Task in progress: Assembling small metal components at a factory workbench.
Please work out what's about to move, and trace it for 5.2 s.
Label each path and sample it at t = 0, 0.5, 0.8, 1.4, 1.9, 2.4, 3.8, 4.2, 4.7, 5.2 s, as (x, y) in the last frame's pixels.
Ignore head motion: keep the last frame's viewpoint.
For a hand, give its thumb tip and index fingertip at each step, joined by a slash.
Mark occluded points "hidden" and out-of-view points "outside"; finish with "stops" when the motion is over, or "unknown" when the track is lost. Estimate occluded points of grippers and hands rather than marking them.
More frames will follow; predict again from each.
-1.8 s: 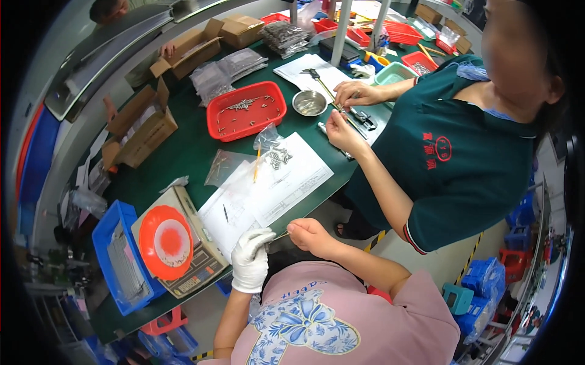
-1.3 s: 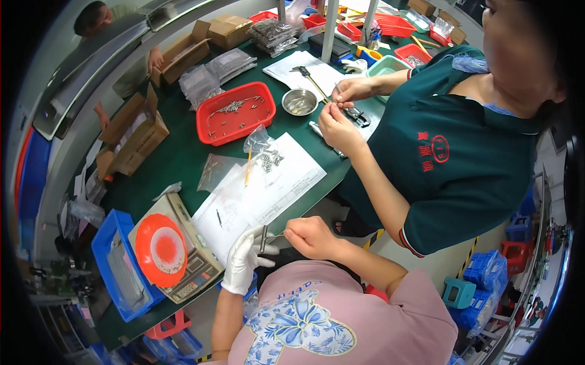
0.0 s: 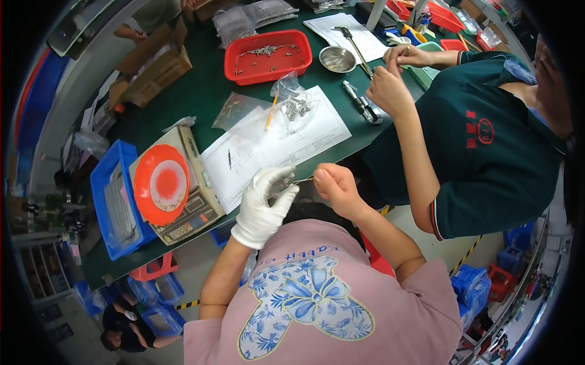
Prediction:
T-handle threading tap: (291, 182) (283, 201) (291, 202) (275, 189) (272, 185) (273, 185) (274, 199) (275, 189) (270, 193) (266, 198)
left hand: (289, 188)/(291, 176) (294, 198)/(288, 194) (283, 194)/(298, 205) (287, 190)/(287, 188) (282, 186)/(285, 183) (284, 190)/(284, 181) (269, 190)/(281, 206) (265, 191)/(273, 185) (278, 195)/(279, 187) (270, 188)/(276, 185)
right hand: (315, 175)/(325, 190) (311, 195)/(322, 204) (311, 196)/(322, 198) (310, 177)/(318, 192) (305, 182)/(312, 191) (306, 183)/(315, 195) (296, 197)/(307, 199) (301, 184)/(313, 193) (300, 177)/(311, 192) (293, 199)/(297, 195)

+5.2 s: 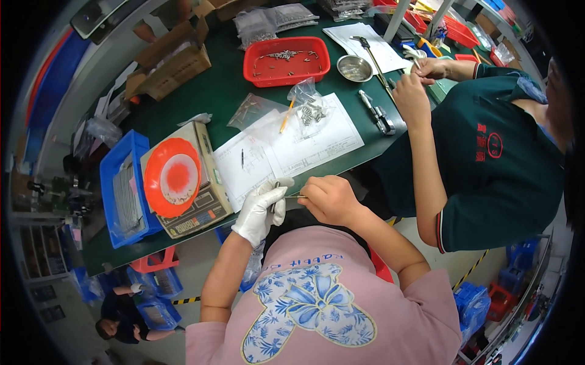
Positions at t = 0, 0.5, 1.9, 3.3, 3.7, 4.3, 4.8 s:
left hand: (282, 187)/(288, 184) (282, 190)/(285, 189) (286, 198)/(292, 197) (283, 196)/(292, 192) stops
right hand: (304, 200)/(309, 196) (307, 188)/(310, 189) (303, 199)/(305, 193) (303, 194)/(304, 191) (304, 194)/(305, 191) (303, 190)/(305, 191) (299, 191)/(300, 189)

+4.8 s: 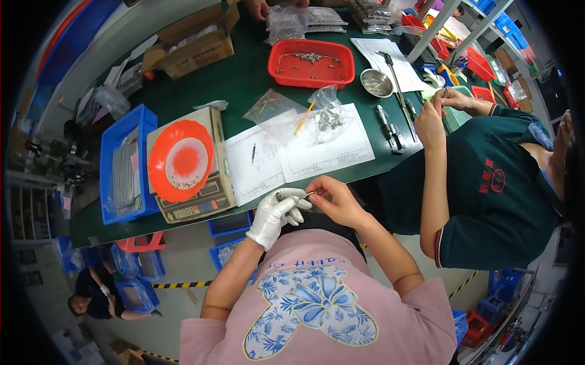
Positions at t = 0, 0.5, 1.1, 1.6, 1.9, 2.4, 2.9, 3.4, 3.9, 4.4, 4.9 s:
T-handle threading tap: (281, 196) (280, 197) (280, 199) (277, 196) (258, 200) (236, 226) (234, 223) (246, 221) (243, 213) (272, 196) (272, 205)
small silver metal sleeve: hidden hidden hidden hidden hidden hidden hidden hidden (331, 140) (312, 206) (310, 213)
left hand: (293, 198)/(302, 195) (292, 199)/(300, 195) (291, 200)/(299, 196) (289, 197)/(297, 194) (269, 198)/(275, 195) (244, 222)/(247, 217) (242, 219)/(247, 216) (242, 219)/(244, 219) (243, 209)/(242, 209) (280, 196)/(284, 195) (281, 206)/(285, 203)
right hand: (310, 195)/(311, 193) (311, 193)/(312, 196) (308, 197)/(308, 198) (307, 193)/(306, 195) (309, 173)/(313, 171) (307, 143)/(313, 143) (335, 75)/(343, 75) (341, 128)/(345, 128) (332, 142)/(335, 142) (313, 208)/(319, 200) (313, 214)/(318, 208)

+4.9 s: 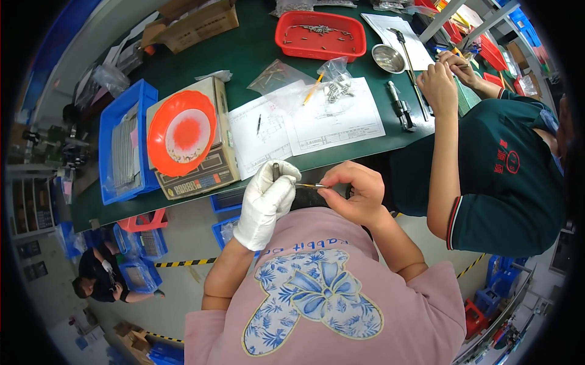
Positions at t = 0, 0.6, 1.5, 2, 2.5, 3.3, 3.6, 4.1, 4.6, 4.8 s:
T-handle threading tap: (279, 177) (277, 176) (296, 187) (298, 190) (287, 185) (302, 176) (290, 174) (310, 176) (308, 178) (298, 177)
left hand: (289, 178)/(293, 175) (286, 178)/(292, 173) (287, 182)/(294, 174) (291, 181)/(296, 176) (294, 191)/(301, 187) (295, 180)/(299, 165) (298, 179)/(302, 176) (308, 182)/(312, 168) (304, 179)/(306, 166) (297, 175)/(303, 169)
right hand: (323, 188)/(329, 181) (316, 186)/(326, 180) (316, 192)/(324, 189) (324, 182)/(330, 194) (323, 186)/(329, 194) (326, 177)/(330, 183) (323, 181)/(329, 186) (328, 179)/(337, 185) (330, 174)/(338, 186) (331, 174)/(338, 182)

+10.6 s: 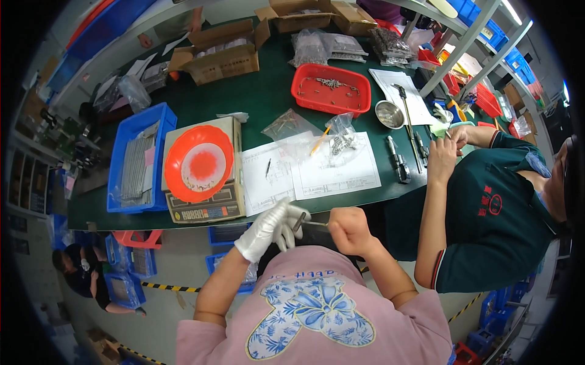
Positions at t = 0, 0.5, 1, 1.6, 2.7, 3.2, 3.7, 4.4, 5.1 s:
T-handle threading tap: (301, 222) (303, 220) (300, 216) (305, 205) (283, 212) stops
left hand: (299, 213)/(302, 213) (312, 220)/(308, 220) (296, 224)/(307, 212) (299, 222)/(302, 200) (292, 208)/(299, 213) (298, 213)/(302, 213) stops
right hand: (330, 219)/(339, 228) (325, 216)/(333, 231) (327, 218)/(331, 225) (329, 203)/(342, 221) (313, 219)/(314, 216) (313, 217)/(313, 213) (313, 213)/(312, 211) (314, 214)/(313, 212) (309, 217)/(309, 213)

